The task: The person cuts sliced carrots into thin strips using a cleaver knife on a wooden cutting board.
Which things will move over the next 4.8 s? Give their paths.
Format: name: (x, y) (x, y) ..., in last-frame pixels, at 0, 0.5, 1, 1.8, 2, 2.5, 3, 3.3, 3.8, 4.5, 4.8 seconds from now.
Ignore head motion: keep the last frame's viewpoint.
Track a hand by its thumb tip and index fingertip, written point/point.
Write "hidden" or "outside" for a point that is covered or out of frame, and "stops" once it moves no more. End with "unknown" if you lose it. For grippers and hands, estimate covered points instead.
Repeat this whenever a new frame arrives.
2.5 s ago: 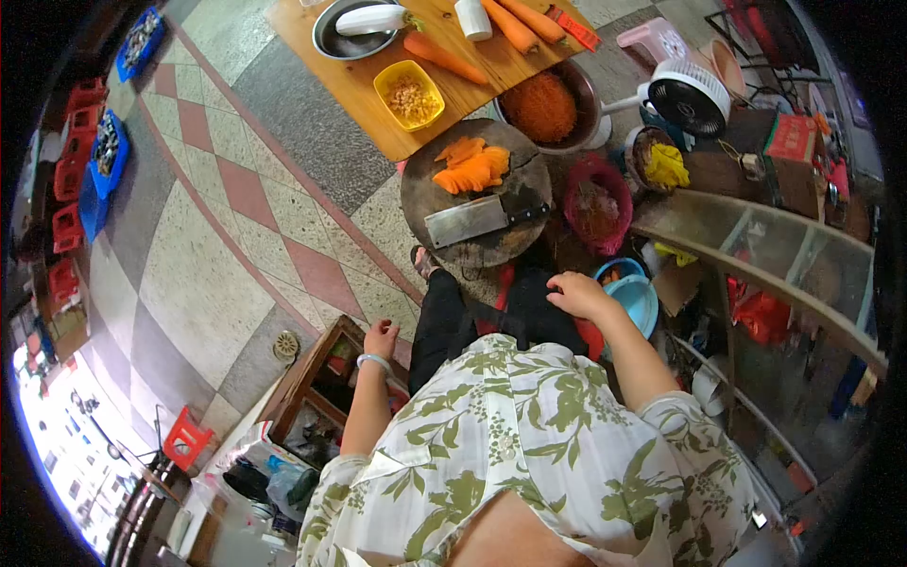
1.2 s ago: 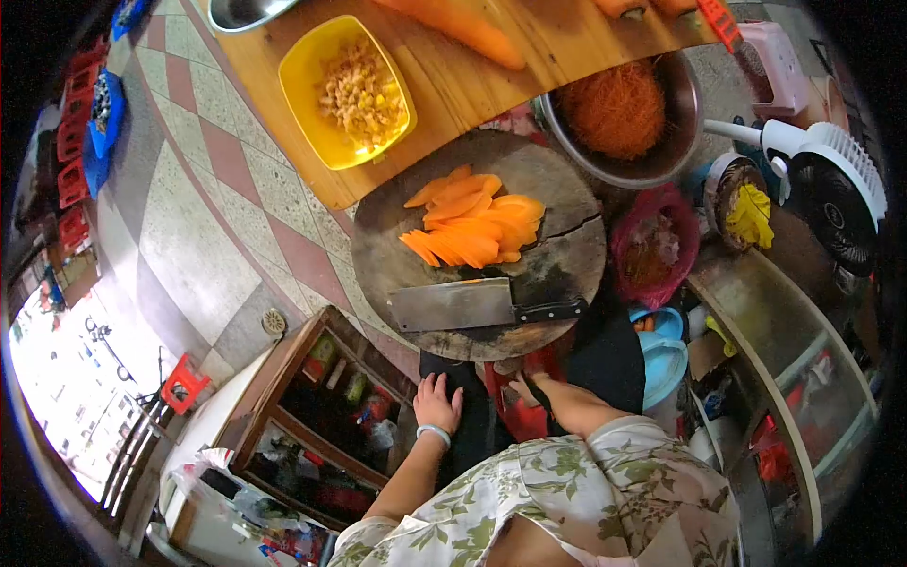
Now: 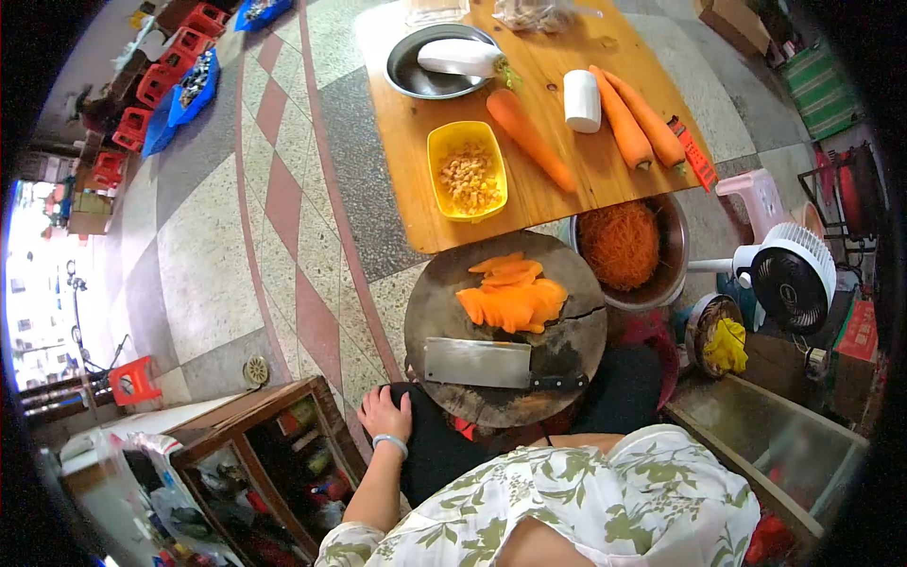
steel cleaver with black handle: (493, 366) (493, 366) (493, 366) (493, 366) (496, 365) (508, 387) (554, 364) (551, 348) (591, 340) (589, 360) (579, 371)
left hand: (406, 397)/(387, 389) (411, 409)/(393, 401) (387, 431)/(365, 421) (379, 477)/(369, 471) (393, 491)/(375, 482) (446, 455)/(427, 440) (499, 378)/(527, 372) (508, 366)/(517, 356) (536, 345)/(534, 327) (477, 263)/(478, 260) (486, 330)/(489, 326)
right hand: (507, 430)/(512, 428) (523, 427)/(527, 421) (630, 416)/(645, 392) (591, 427)/(598, 406) (534, 403)/(539, 391) (550, 428)/(551, 411) (576, 409)/(563, 410) (573, 389)/(563, 392) (601, 385)/(595, 391) (596, 412)/(593, 405) (593, 421)/(588, 425)

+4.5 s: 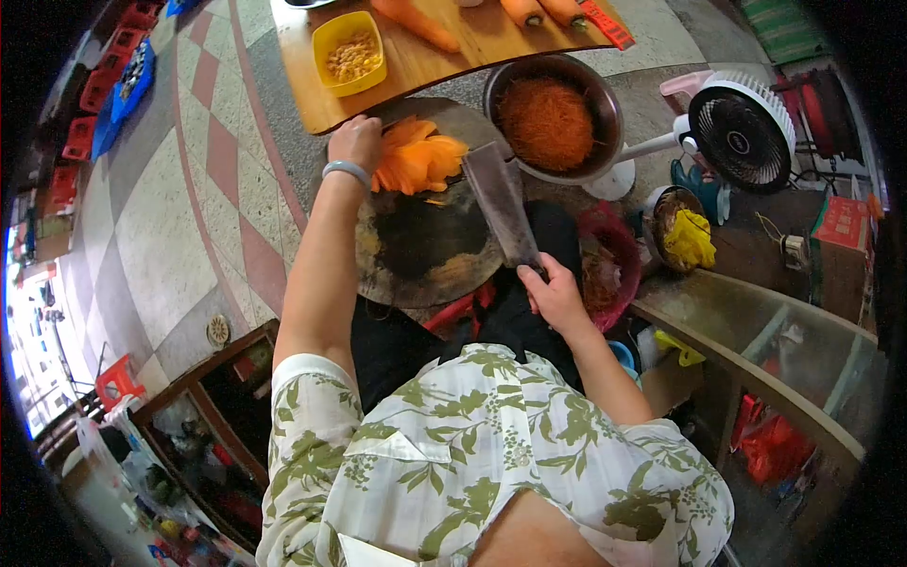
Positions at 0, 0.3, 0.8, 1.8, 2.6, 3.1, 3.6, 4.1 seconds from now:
steel cleaver with black handle: (503, 213) (491, 222) (431, 242) (398, 247) (400, 247) (409, 235) (388, 243) (402, 257)
orange carrot slice: (377, 173) (367, 181) (411, 257) (408, 253) (407, 254) (408, 254) (400, 250) (407, 253)
left hand: (368, 132)/(371, 132) (372, 182)/(373, 176) (412, 282)/(414, 264) (418, 280)/(418, 258) stops
right hand: (520, 269)/(518, 265) (516, 278)/(514, 286) (468, 279)/(462, 264) (439, 268)/(434, 257) (444, 269)/(443, 260) (450, 256)/(449, 247) (417, 258)/(417, 251) (443, 272)/(441, 266)

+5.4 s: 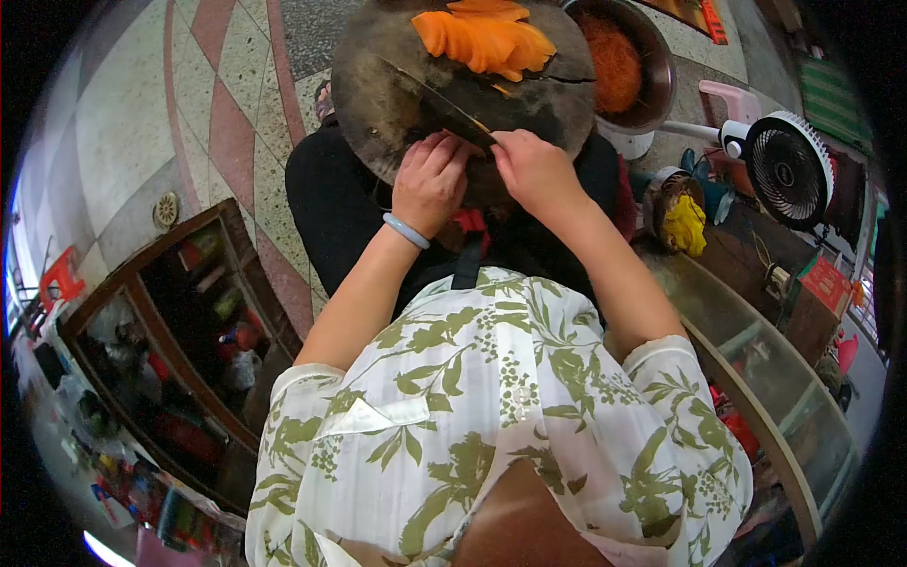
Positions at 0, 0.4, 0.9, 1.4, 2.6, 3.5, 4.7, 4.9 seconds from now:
steel cleaver with black handle: (446, 106) (442, 134) (449, 137) (448, 124) (434, 120) (544, 91) (506, 119) (512, 121)
orange carrot slice: (462, 139) (463, 142) (468, 145) (464, 142) (474, 127) (503, 117) stops
orange carrot slice: hidden hidden hidden hidden hidden (430, 29) (417, 38) (401, 46)
left hand: (461, 172)/(469, 146) (458, 174)/(467, 148) (457, 171)/(466, 147) (459, 172)/(466, 147) (459, 173)/(465, 150) (446, 59)/(432, 29) (407, 46)/(409, 20) (391, 56)/(390, 31)
right hand: (493, 153)/(491, 140) (493, 172)/(492, 159) (499, 178)/(498, 163) (492, 163)/(494, 155) (483, 163)/(484, 155) (554, 152)/(550, 172) (532, 177)/(528, 175) (543, 176)/(541, 177)

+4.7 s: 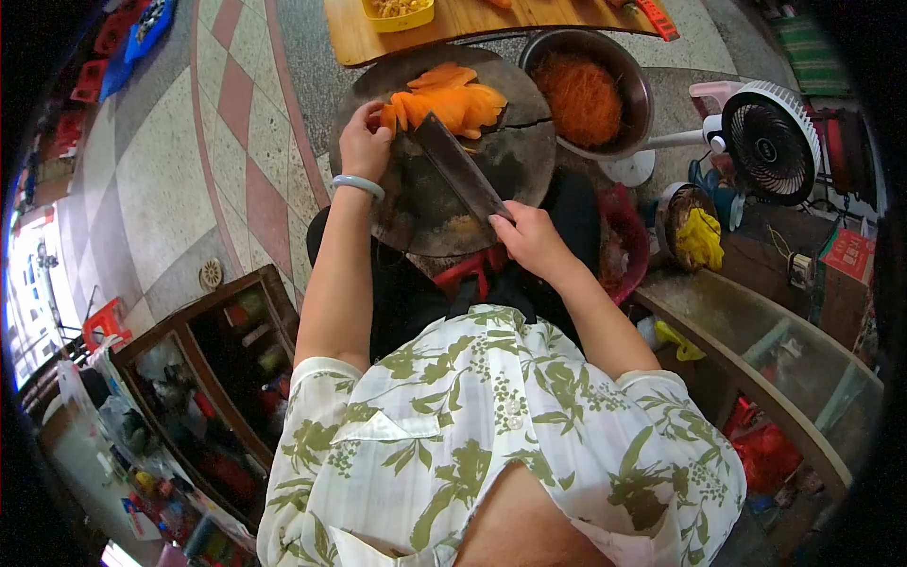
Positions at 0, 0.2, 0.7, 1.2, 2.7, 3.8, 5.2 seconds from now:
steel cleaver with black handle: (465, 174) (472, 175) (464, 174) (457, 177) (424, 200) (428, 192) (430, 205)
orange carrot slice: (387, 119) (374, 128) (445, 209) (442, 213) (440, 209) hidden (438, 219)
left hand: (381, 127)/(380, 103) (369, 138)/(366, 116) (442, 220)/(446, 209) (441, 239)/(447, 223) (446, 238)/(451, 222) stops
right hand: (494, 220)/(495, 219) (506, 218)/(508, 219) (500, 213)/(507, 214) (502, 222)/(498, 205) (464, 229)/(458, 216) (458, 222)/(456, 210) (473, 240)/(470, 229)

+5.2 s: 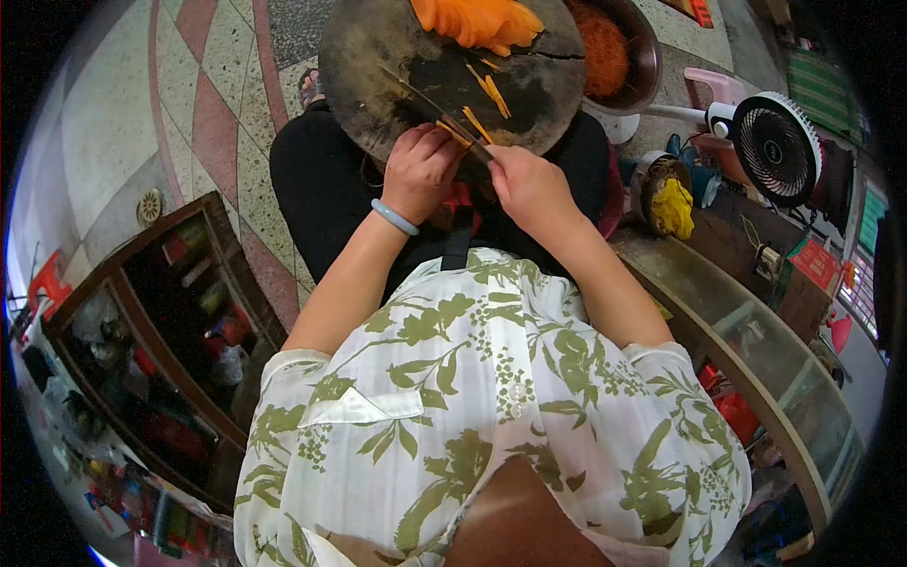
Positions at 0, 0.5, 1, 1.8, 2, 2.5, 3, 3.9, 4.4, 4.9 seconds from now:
steel cleaver with black handle: (445, 118) (426, 97) (434, 119) (432, 118) (424, 103) (421, 106) (425, 106) (433, 106) (422, 103) (430, 118)
orange carrot slice: (455, 135) (469, 117) (476, 125) (475, 126) (472, 119) (473, 123) (476, 129) (472, 121) (472, 121) (470, 132)
right hand: (493, 165)/(489, 152) (474, 144)/(472, 132) (484, 163)/(482, 153) (481, 164)/(479, 154) (474, 148)/(472, 139) (475, 156)/(474, 147) unknown

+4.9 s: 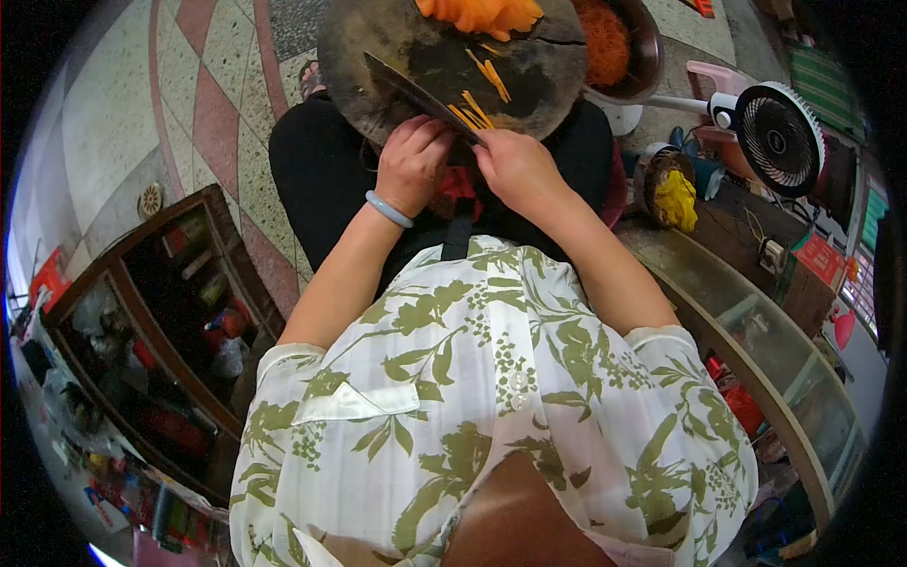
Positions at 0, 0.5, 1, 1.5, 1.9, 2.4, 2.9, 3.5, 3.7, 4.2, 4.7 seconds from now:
steel cleaver with black handle: (428, 102) (481, 55) (484, 57) (555, 98) (546, 109) (489, 115) (680, 105) (665, 127) (664, 122) (619, 84) (583, 69)
bunch of thin carrot strips: hidden hidden hidden (483, 111) (498, 111) (477, 101) (690, 65) (651, 43) hidden hidden hidden
left hand: (443, 149)/(452, 131) (457, 148)/(471, 125) (441, 50)/(478, 54) (446, 67)/(449, 62) (518, 108)/(498, 59) (507, 92)/(482, 53) (703, 60)/(717, 50) (657, 39)/(671, 22) (645, 47)/(657, 16) outside outside
right hand: (475, 149)/(475, 139) (511, 112)/(519, 114) (502, 102)/(496, 108) (567, 142)/(565, 150) (556, 149)/(553, 154) (493, 173)/(493, 175) (662, 138)/(653, 140) (655, 154)/(648, 159) (652, 150)/(645, 151) (614, 127)/(606, 129) (589, 117)/(584, 125)

